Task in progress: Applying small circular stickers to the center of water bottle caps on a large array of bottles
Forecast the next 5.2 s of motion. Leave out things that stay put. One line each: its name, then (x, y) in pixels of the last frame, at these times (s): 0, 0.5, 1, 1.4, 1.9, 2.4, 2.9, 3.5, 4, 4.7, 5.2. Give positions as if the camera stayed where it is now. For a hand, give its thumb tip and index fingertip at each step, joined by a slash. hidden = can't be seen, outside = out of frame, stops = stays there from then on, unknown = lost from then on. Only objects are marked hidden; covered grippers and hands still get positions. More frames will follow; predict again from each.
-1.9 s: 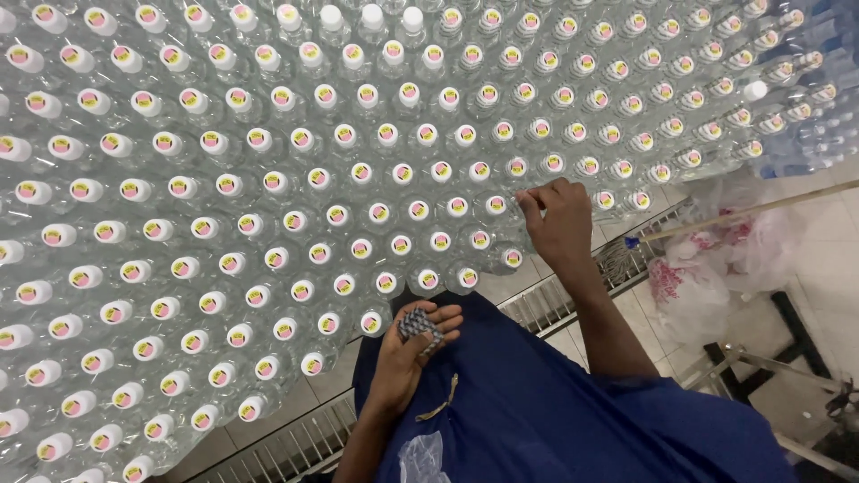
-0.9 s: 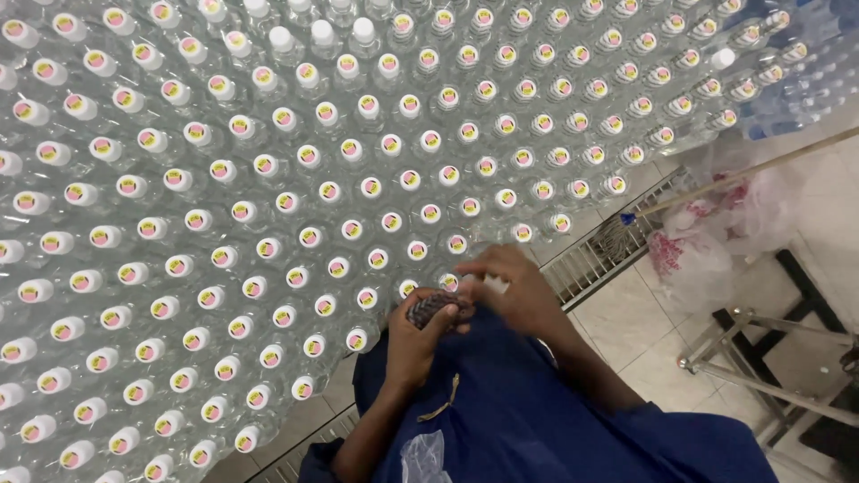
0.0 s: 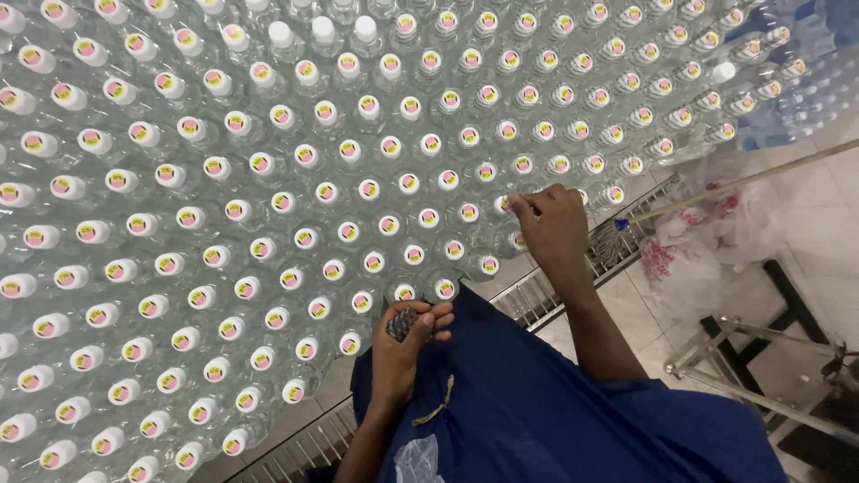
stack of dark-patterned clear cap seals: (407, 323) (416, 322) (436, 306) (457, 292) (431, 308) (395, 316) (375, 320) (383, 319) (391, 301) (370, 320) (379, 316)
clear plastic cap seal: hidden hidden hidden hidden hidden hidden hidden hidden hidden (460, 130) (443, 139)
left hand: (431, 315)/(428, 308) (432, 335)/(425, 298) (451, 300)/(449, 287) (483, 282)/(464, 277) (454, 289)/(436, 290) (418, 302)/(406, 301) (396, 308)/(388, 306) (398, 311)/(392, 298) (411, 296)/(401, 277) (380, 314)/(379, 294) (390, 318)/(383, 290)
right hand: (511, 200)/(518, 200) (491, 221)/(510, 197) (492, 224)/(507, 196) (487, 260)/(480, 255) (459, 161)/(473, 162) (458, 157)/(482, 181) (460, 153)/(480, 170) (443, 189)/(460, 170) (417, 282)/(412, 260) (447, 118)/(457, 130) (428, 147)/(446, 128)

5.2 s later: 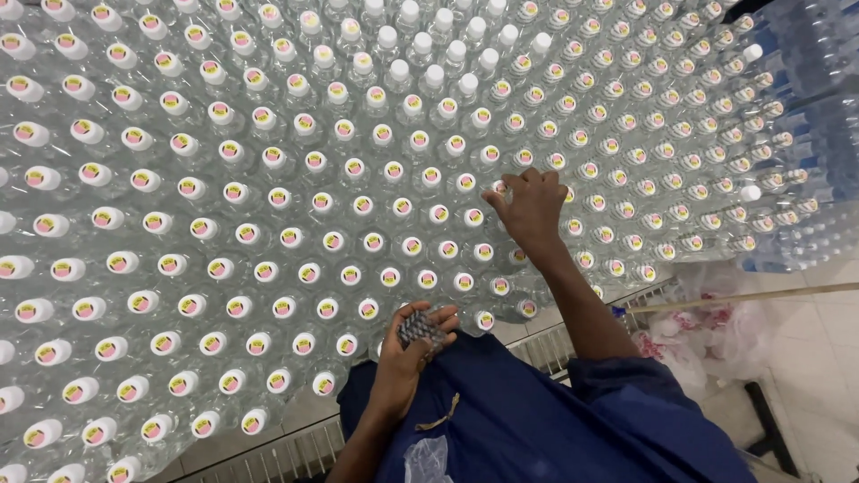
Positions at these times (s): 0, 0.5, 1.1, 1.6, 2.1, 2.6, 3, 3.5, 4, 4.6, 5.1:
stack of dark-patterned clear cap seals: (420, 331) (425, 306) (414, 322) (410, 320) (414, 315) (410, 296) (418, 303) (419, 301) (411, 314) (393, 323) (391, 325)
clear plastic cap seal: hidden hidden (519, 153) (507, 151) (488, 158) hidden hidden hidden hidden hidden hidden
clear plastic cap seal: hidden hidden hidden hidden hidden hidden hidden (441, 288) (515, 115) (489, 118) (482, 120)
left hand: (432, 335)/(428, 308) (445, 307)/(433, 288) (439, 314)/(429, 302) (429, 312)/(422, 301) (421, 316)/(419, 291) (427, 296)/(421, 280) (434, 301)/(428, 284) (447, 293)/(431, 291) (425, 314)/(420, 292) (401, 320)/(397, 297) (401, 324)/(396, 298)
right hand: (486, 194)/(505, 182) (452, 283)/(449, 266) (507, 140)/(514, 157) (500, 137)/(513, 165) (473, 163)/(493, 155) (492, 172)/(505, 148) (466, 188)/(488, 145) (444, 293)/(434, 274) (502, 102)/(509, 121) (477, 109)/(489, 112) (483, 126)/(489, 121)

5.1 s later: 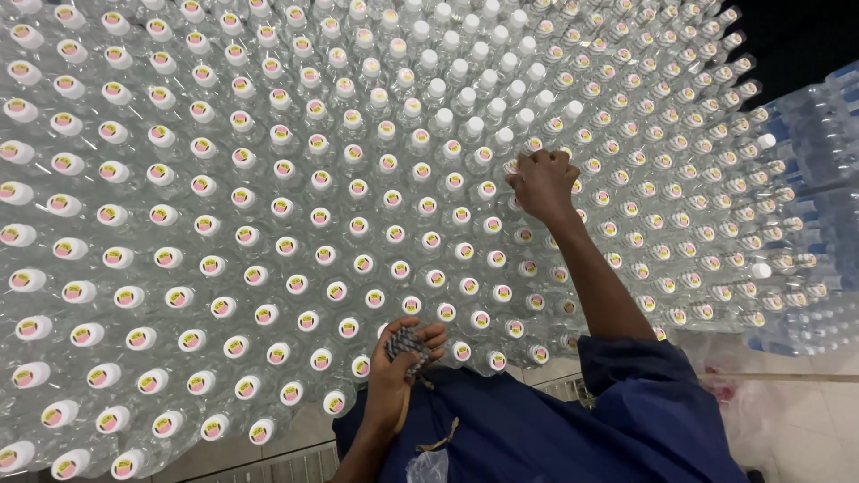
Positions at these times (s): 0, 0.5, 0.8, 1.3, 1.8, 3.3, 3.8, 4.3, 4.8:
stack of dark-patterned clear cap seals: (408, 349) (406, 350) (407, 353) (402, 356) (408, 340) (386, 355) (377, 357) stops
left hand: (418, 349)/(416, 323) (417, 349)/(416, 325) (416, 354)/(416, 328) (412, 356)/(411, 329) (417, 338)/(416, 312) (394, 343)/(391, 324) (384, 345)/(383, 326) stops
right hand: (515, 173)/(520, 169) (506, 172)/(523, 175) (503, 176)/(525, 183) (512, 176)/(522, 182) (513, 186)/(511, 175) (491, 136)/(502, 153) (497, 132)/(510, 146) (482, 150)/(491, 157) (486, 156)/(490, 147)

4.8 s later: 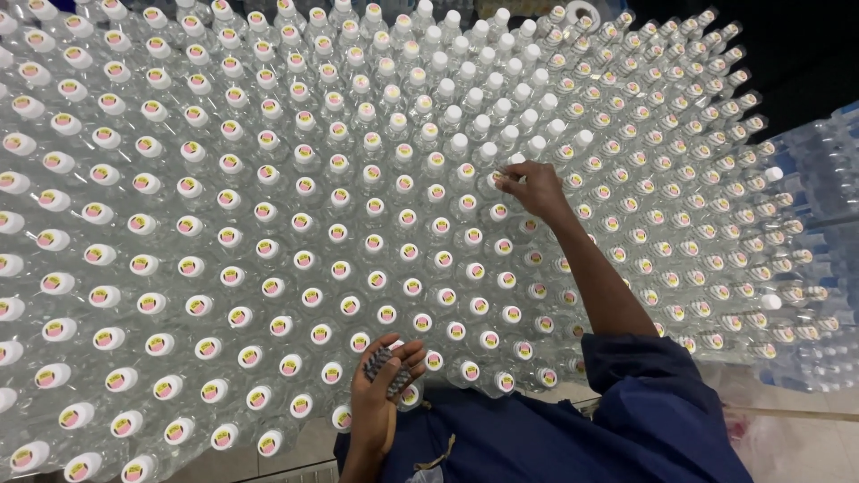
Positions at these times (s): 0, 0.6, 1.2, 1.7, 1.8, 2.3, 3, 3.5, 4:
stack of dark-patterned clear cap seals: (387, 370) (387, 365) (397, 370) (392, 369) (390, 370) (378, 373) (360, 377) (354, 378) (340, 386)
clear plastic cap seal: (498, 178) (501, 178) (502, 176) (522, 166) (523, 166) (508, 176) (503, 180) stops
left hand: (395, 356)/(395, 338) (396, 356)/(395, 338) (408, 360)/(408, 341) (402, 358)/(406, 340) (399, 359)/(405, 341) (386, 362)/(392, 342) (370, 367)/(377, 347) (362, 368)/(371, 348) (347, 372)/(361, 350)
right hand: (498, 180)/(502, 172) (503, 182)/(504, 177) (502, 169)/(502, 175) (518, 161)/(525, 173) (518, 158)/(532, 181) (503, 165)/(529, 192) (496, 187)/(510, 183) (487, 196)/(505, 174) (488, 189)/(511, 164)

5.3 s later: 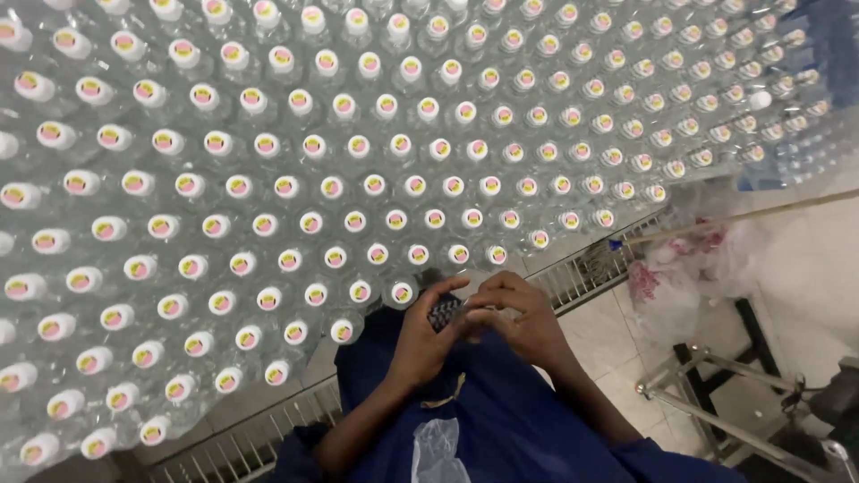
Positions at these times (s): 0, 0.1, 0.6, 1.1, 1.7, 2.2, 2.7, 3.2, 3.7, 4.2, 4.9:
stack of dark-patterned clear cap seals: (446, 311) (449, 315) (439, 337) (404, 337) (394, 320) (400, 315) (375, 316) (381, 300) (375, 309) stops
clear plastic cap seal: hidden hidden (533, 180) (501, 180) hidden hidden hidden hidden hidden hidden hidden
clear plastic cap seal: hidden hidden hidden hidden hidden hidden (503, 149) (418, 267) (512, 141) (508, 140) (505, 145)
left hand: (477, 311)/(466, 278) (477, 312)/(464, 279) (466, 328)/(460, 305) (427, 328)/(425, 303) (405, 325)/(408, 290) (416, 321)/(412, 287) (393, 316)/(394, 290) (403, 291)/(404, 283) (389, 298)/(395, 295) (383, 297)/(389, 294) (389, 303)/(395, 298)
right hand: (473, 307)/(471, 297) (474, 308)/(468, 303) (513, 172)/(525, 179) (490, 174)/(497, 174) (477, 200)/(500, 169) (424, 290)/(418, 288) (492, 141)/(499, 158) (422, 254)/(416, 252) (496, 127)/(503, 133) (494, 126)/(504, 133) (496, 133)/(505, 148)

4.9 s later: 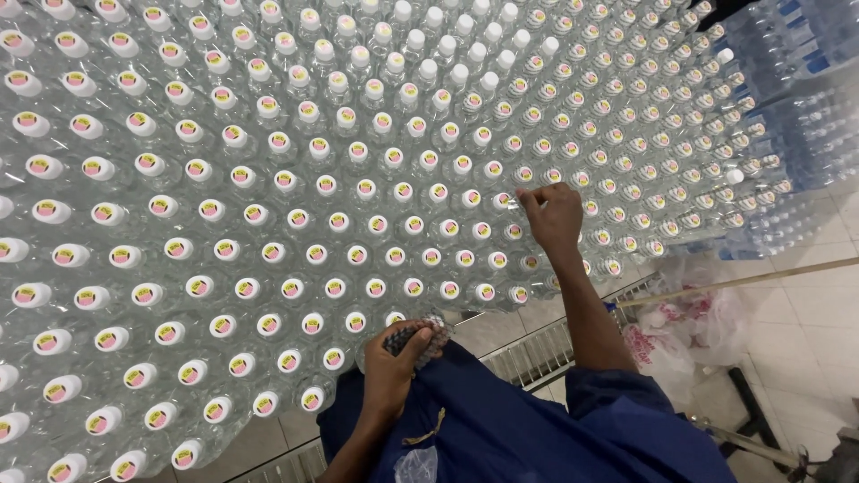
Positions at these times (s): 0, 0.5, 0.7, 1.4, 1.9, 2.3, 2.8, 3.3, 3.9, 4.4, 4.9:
clear plastic cap seal: (526, 200) (509, 202) (496, 205) (535, 200) (524, 199) (521, 202) (503, 200) (510, 205) hidden hidden hidden
left hand: (429, 329)/(433, 327) (427, 331)/(432, 330) (429, 330)/(432, 328) (428, 330)/(433, 329) (425, 334)/(429, 330) (425, 333)/(431, 330) (428, 334)/(432, 330) (424, 335)/(428, 332) (451, 316)/(442, 314) (434, 364)/(433, 327) (411, 363)/(414, 326)
right hand: (519, 189)/(525, 202) (509, 190)/(511, 193) (487, 208)/(494, 193) (531, 188)/(529, 196) (516, 187)/(524, 206) (516, 187)/(524, 218) (495, 197)/(513, 201) (497, 206)/(514, 195) (452, 312)/(449, 303) (490, 186)/(493, 193) (488, 182)/(498, 202)

